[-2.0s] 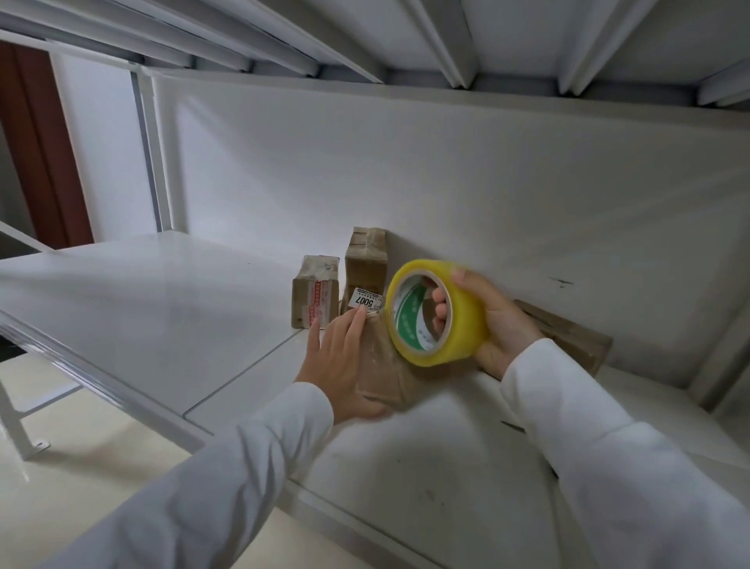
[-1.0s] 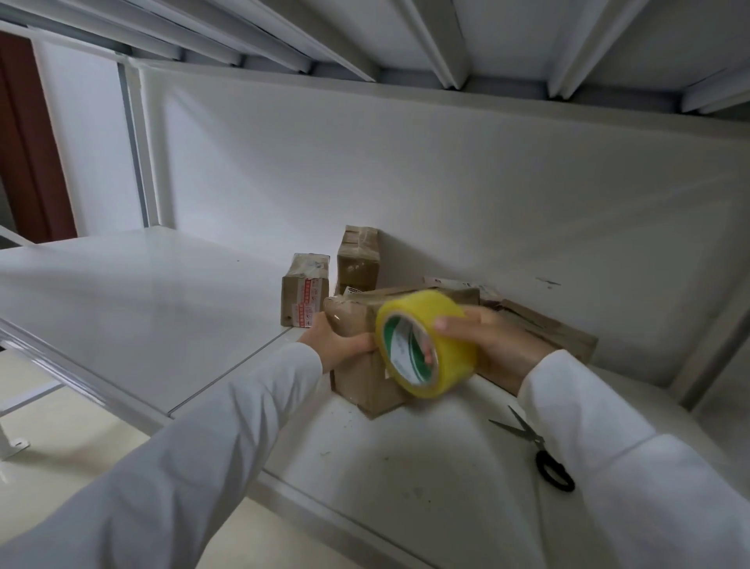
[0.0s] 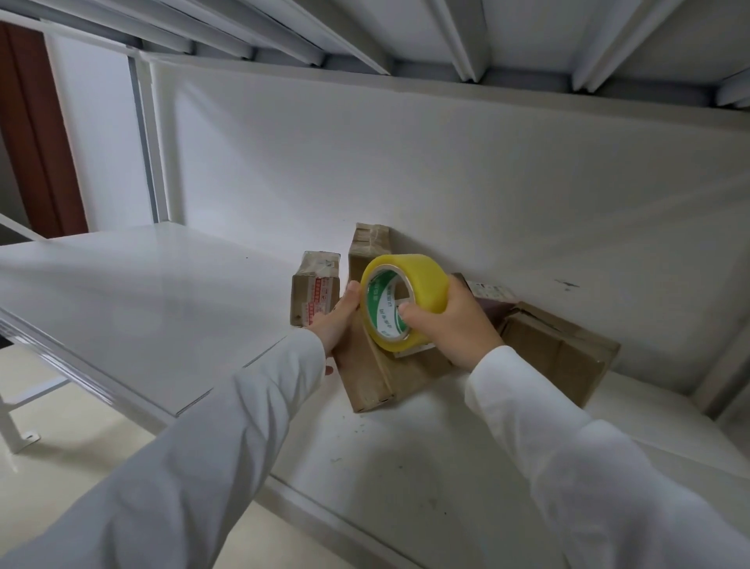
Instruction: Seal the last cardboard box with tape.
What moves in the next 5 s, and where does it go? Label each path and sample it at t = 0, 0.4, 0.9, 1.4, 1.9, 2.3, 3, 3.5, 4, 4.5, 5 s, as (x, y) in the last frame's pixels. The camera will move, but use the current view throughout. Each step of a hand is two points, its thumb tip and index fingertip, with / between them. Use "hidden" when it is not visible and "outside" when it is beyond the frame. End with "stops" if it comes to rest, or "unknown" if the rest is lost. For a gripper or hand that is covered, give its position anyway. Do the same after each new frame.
yellow tape roll: (403, 303) (396, 302) (404, 334) (448, 446) (445, 384) (456, 324) (488, 370) (465, 377) (463, 376) (457, 367) (487, 374)
large cardboard box with shipping label: (393, 358) (392, 358) (400, 353) (430, 338) (407, 346) (401, 352) (422, 320) (409, 328) (404, 331) (405, 336) (392, 341)
left hand: (362, 276)/(333, 307) (392, 331)/(330, 319) (359, 326)/(337, 331) (368, 326)/(349, 335) (372, 312)/(378, 356) (411, 398)/(382, 280) (437, 360)/(384, 252) (408, 365)/(378, 287) (409, 330)/(377, 291) (424, 303)/(405, 278) (396, 311)/(387, 284)
right hand: (395, 303)/(412, 280) (384, 301)/(401, 284) (390, 309)/(407, 304) (391, 381)/(416, 361) (398, 343)/(414, 356) (426, 289)/(437, 307) (450, 323)/(458, 353) (422, 340)/(431, 350) (424, 341)/(431, 348) (445, 323)/(443, 356) (457, 339)/(463, 356)

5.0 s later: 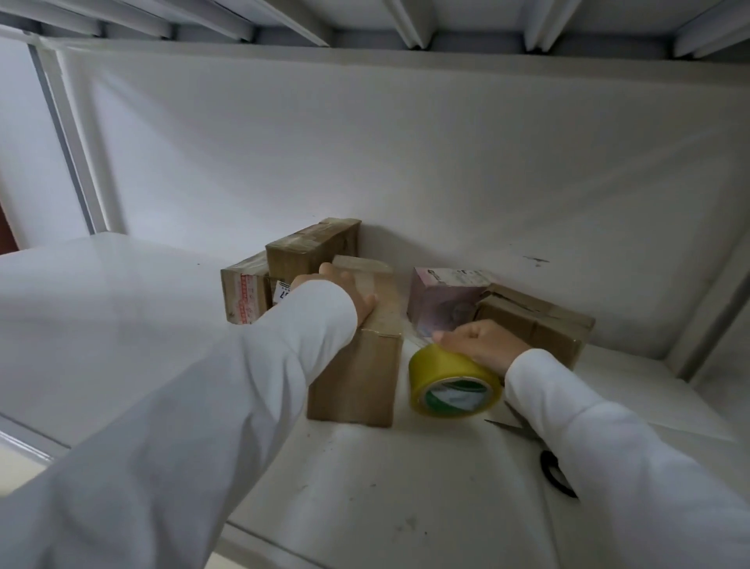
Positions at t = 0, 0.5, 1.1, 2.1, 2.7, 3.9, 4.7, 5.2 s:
yellow tape roll: (454, 382) (458, 381) (458, 381) (458, 381) (458, 381) (458, 381) (480, 387) (504, 402)
black-handled scissors: (544, 452) (544, 452) (559, 450) (438, 394) (420, 373) (634, 271) (572, 462) (572, 462)
left hand: (358, 309)/(346, 280) (372, 292)/(370, 286) (372, 291)/(375, 276) (369, 290)/(371, 276) (370, 289)/(372, 274) (370, 289)/(372, 276) (383, 294)/(372, 288) (384, 293)/(371, 290)
right hand: (426, 334)/(435, 351) (505, 388)/(521, 398) (570, 470)/(581, 453) (426, 357)/(411, 441) (409, 341)/(389, 416) (636, 256)/(563, 319) (479, 350)/(481, 336) (491, 354)/(487, 332)

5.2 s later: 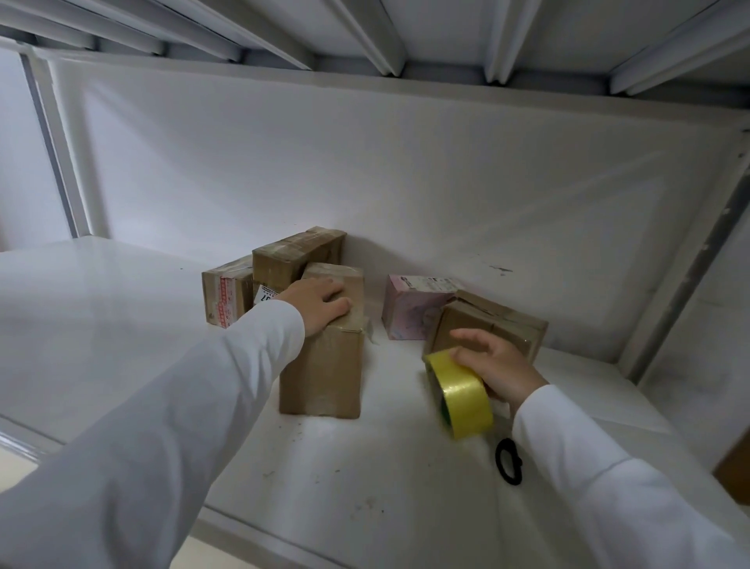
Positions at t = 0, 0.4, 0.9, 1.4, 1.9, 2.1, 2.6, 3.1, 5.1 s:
yellow tape roll: (458, 394) (462, 370) (493, 379) (543, 425) stops
large cardboard box with shipping label: (323, 344) (325, 325) (325, 325) (325, 325) (332, 341) (333, 341) (333, 341) (332, 343) (305, 310)
pink box: (416, 305) (416, 305) (416, 305) (416, 305) (416, 305) (416, 305) (416, 305) (416, 305) (398, 303)
left hand: (352, 295)/(343, 293) (439, 323)/(423, 309) (462, 349)/(461, 342) (432, 329)/(433, 322) (328, 295)/(325, 296) (327, 292)/(321, 296) (331, 292)/(322, 297) (328, 295)/(298, 273) (214, 268)/(208, 253)
right hand: (448, 351)/(445, 331) (456, 341)/(449, 319) (476, 342)/(464, 314) (513, 400)/(508, 366) (402, 313)/(388, 359) (369, 314)/(369, 348) (389, 327)/(378, 344) (351, 306)/(373, 313) (382, 295)/(409, 272)

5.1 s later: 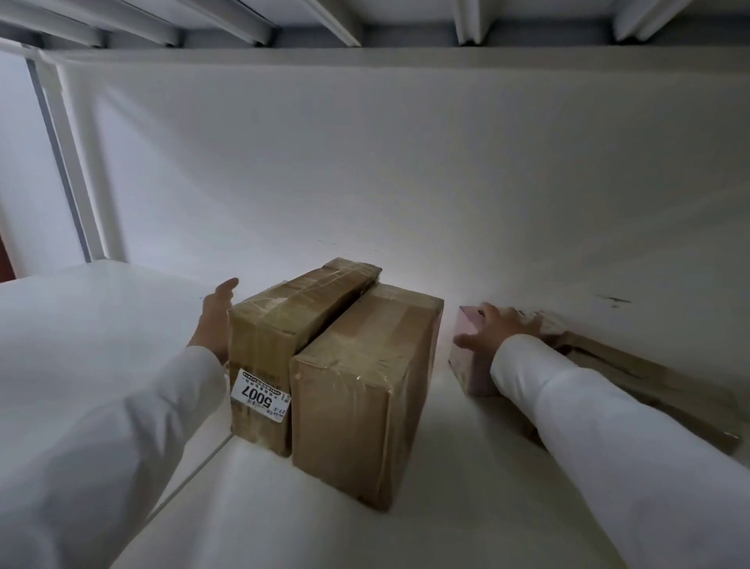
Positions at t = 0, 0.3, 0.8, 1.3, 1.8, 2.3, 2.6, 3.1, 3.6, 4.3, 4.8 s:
small cardboard box with red-printed tape: hidden (260, 297) (228, 202) (661, 336) (577, 473) (566, 478) (622, 504) (701, 521) outside stops
pink box: (483, 352) (482, 359) (481, 451) (532, 566) (532, 566) (484, 423) (467, 412) (467, 412) (559, 481) outside hidden
medium plain cardboard box: (645, 391) (645, 391) (645, 391) (634, 433) (646, 411) (658, 431) (688, 402) (621, 289) (596, 313) (502, 327) (501, 327)
left hand: (238, 306)/(230, 286) (240, 330)/(239, 296) (215, 195)/(152, 151) outside/(622, 226) (627, 554)/(561, 391) (522, 482)/(527, 369) (648, 468)/(571, 398) (629, 438)/(560, 373) (556, 446)/(480, 367) (501, 444)/(494, 446) (465, 306)/(445, 312)
right hand: (453, 336)/(484, 304) (466, 345)/(473, 320) (450, 455)/(425, 382) (672, 421)/(702, 374) (645, 396)/(705, 365) (626, 443)/(703, 393) (679, 372)/outside (695, 248)/(715, 272) (692, 268)/(623, 313) (545, 264)/(567, 330) (468, 333)/(539, 306)

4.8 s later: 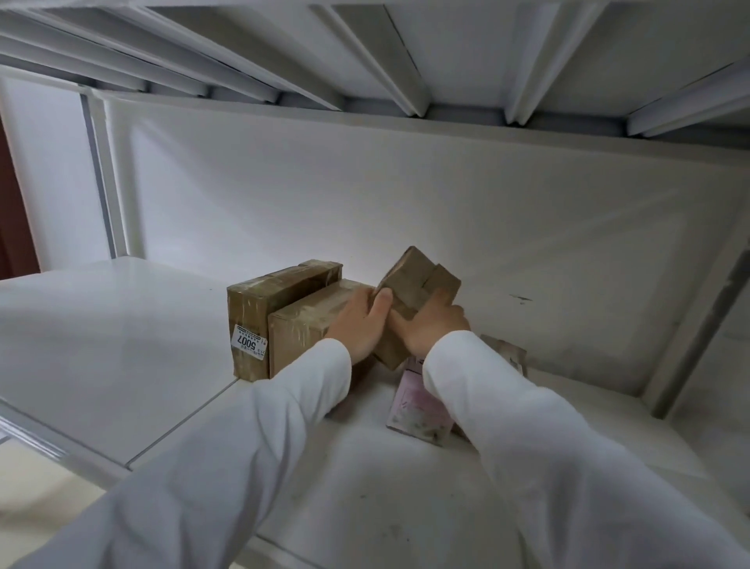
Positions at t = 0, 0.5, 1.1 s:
small cardboard box with red-printed tape: (506, 358) (506, 358) (479, 396)
medium plain cardboard box: (410, 303) (378, 361) (370, 362)
left hand: (385, 287)/(381, 294) (364, 344)/(349, 367) (305, 377)/(302, 394)
right hand: (384, 302)/(434, 291) (378, 361)/(403, 342) (474, 350)/(477, 354)

